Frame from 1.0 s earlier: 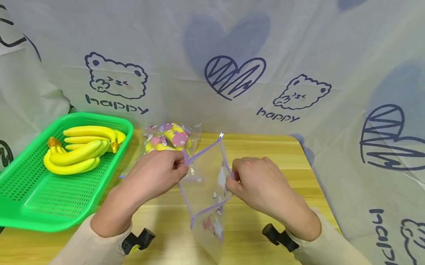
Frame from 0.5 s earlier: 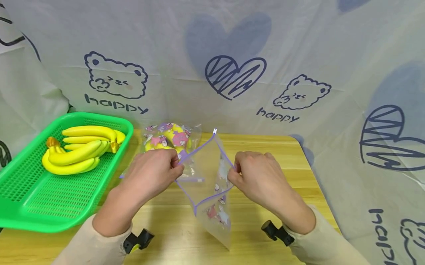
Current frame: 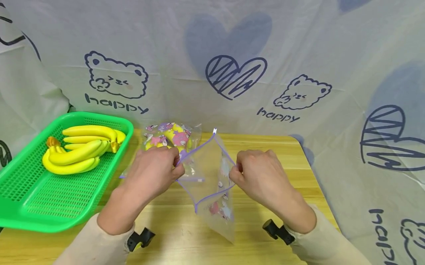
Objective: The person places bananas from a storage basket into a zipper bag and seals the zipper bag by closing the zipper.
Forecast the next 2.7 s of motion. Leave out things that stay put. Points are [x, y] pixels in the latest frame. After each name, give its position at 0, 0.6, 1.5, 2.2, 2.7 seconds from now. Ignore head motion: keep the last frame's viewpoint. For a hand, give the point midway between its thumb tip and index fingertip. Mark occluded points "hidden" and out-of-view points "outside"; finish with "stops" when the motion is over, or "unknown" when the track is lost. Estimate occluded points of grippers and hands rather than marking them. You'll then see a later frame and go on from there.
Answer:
clear zipper bag with purple zip: [211, 190] [211, 194] [212, 196] [213, 197] [215, 200]
left hand: [175, 167] [180, 171] [166, 164] [121, 158] [69, 148]
right hand: [240, 171] [236, 172] [230, 173] stops

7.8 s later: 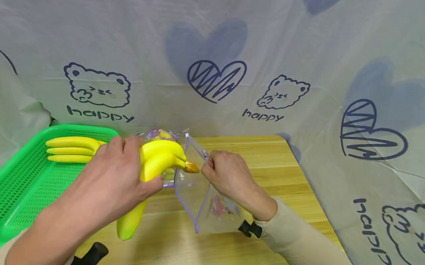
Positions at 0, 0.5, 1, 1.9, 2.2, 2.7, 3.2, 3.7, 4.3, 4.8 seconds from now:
clear zipper bag with purple zip: [207, 197] [207, 198] [215, 201] [220, 187] [223, 191] [219, 189] [216, 187] [214, 201] [204, 204] [199, 193]
bunch of yellow bananas: [147, 171] [158, 184] [163, 184] [176, 184] [178, 188] [181, 186] [179, 185] [183, 192] [189, 198] [197, 190]
left hand: [150, 165] [163, 169] [168, 171] [175, 165] [178, 168] [178, 168] [176, 164] [177, 161] [177, 174] [177, 177]
right hand: [212, 168] [201, 177] [190, 192] [185, 198] [185, 197] [184, 192] [184, 193] [192, 180] [201, 173] [214, 171]

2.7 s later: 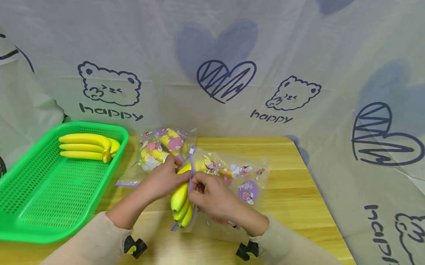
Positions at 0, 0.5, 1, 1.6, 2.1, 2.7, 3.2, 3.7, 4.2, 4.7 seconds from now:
clear zipper bag with purple zip: [227, 190] [224, 188] [222, 201] [211, 204] [207, 193] [212, 178] [210, 194] stops
bunch of yellow bananas: [188, 185] [186, 184] [190, 191] [197, 197] [205, 190] [212, 179] [206, 189] [210, 194] [210, 202] [209, 208]
left hand: [186, 168] [184, 163] [185, 160] [184, 173] [185, 176] [180, 165] [196, 169] [208, 184] [211, 201] [208, 204]
right hand: [192, 191] [191, 192] [200, 180] [209, 173] [222, 172] [241, 165] [233, 172] [231, 173] stops

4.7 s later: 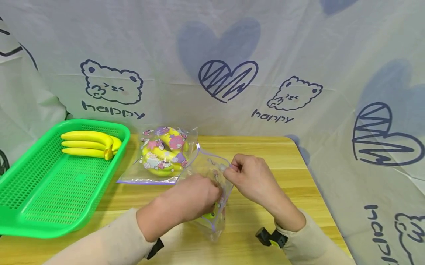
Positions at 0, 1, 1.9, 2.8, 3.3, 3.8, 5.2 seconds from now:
clear zipper bag with purple zip: [209, 193] [209, 200] [212, 197] [222, 184] [221, 188] [216, 186] [209, 179]
bunch of yellow bananas: [210, 206] [208, 205] [211, 197] [220, 183] [217, 187] [212, 184] [207, 176]
left hand: [209, 202] [213, 205] [184, 195] [197, 163] [195, 178] [196, 162] [180, 161]
right hand: [231, 172] [228, 175] [234, 172] [248, 163] [243, 174] [240, 173] [236, 165]

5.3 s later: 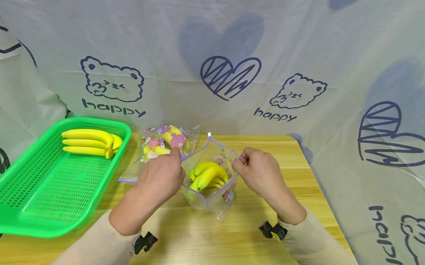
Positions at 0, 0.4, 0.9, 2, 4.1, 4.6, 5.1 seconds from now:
clear zipper bag with purple zip: [211, 179] [209, 180] [216, 183] [214, 182] [236, 191] [225, 189] [217, 179]
bunch of yellow bananas: [209, 176] [209, 177] [219, 177] [218, 175] [229, 184] [223, 185] [213, 176]
left hand: [175, 162] [172, 161] [204, 171] [209, 179] [200, 175] [209, 168] [192, 162]
right hand: [239, 163] [238, 164] [235, 166] [234, 169] [241, 167] [246, 176] [254, 169]

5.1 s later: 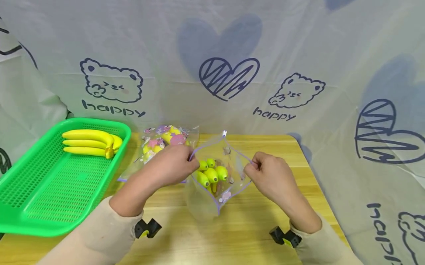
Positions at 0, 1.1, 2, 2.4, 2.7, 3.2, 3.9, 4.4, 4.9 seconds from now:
clear zipper bag with purple zip: [215, 179] [210, 182] [206, 188] [207, 188] [209, 188] [211, 186] [215, 193] [220, 186] [219, 182]
bunch of yellow bananas: [211, 175] [207, 176] [206, 177] [205, 180] [205, 181] [204, 199] [205, 198] [208, 184] [209, 177]
left hand: [191, 162] [185, 160] [187, 159] [184, 160] [184, 161] [185, 163] [189, 174] [194, 175] [194, 172]
right hand: [252, 168] [237, 158] [215, 167] [216, 177] [210, 184] [210, 195] [209, 188] [208, 180] [210, 185]

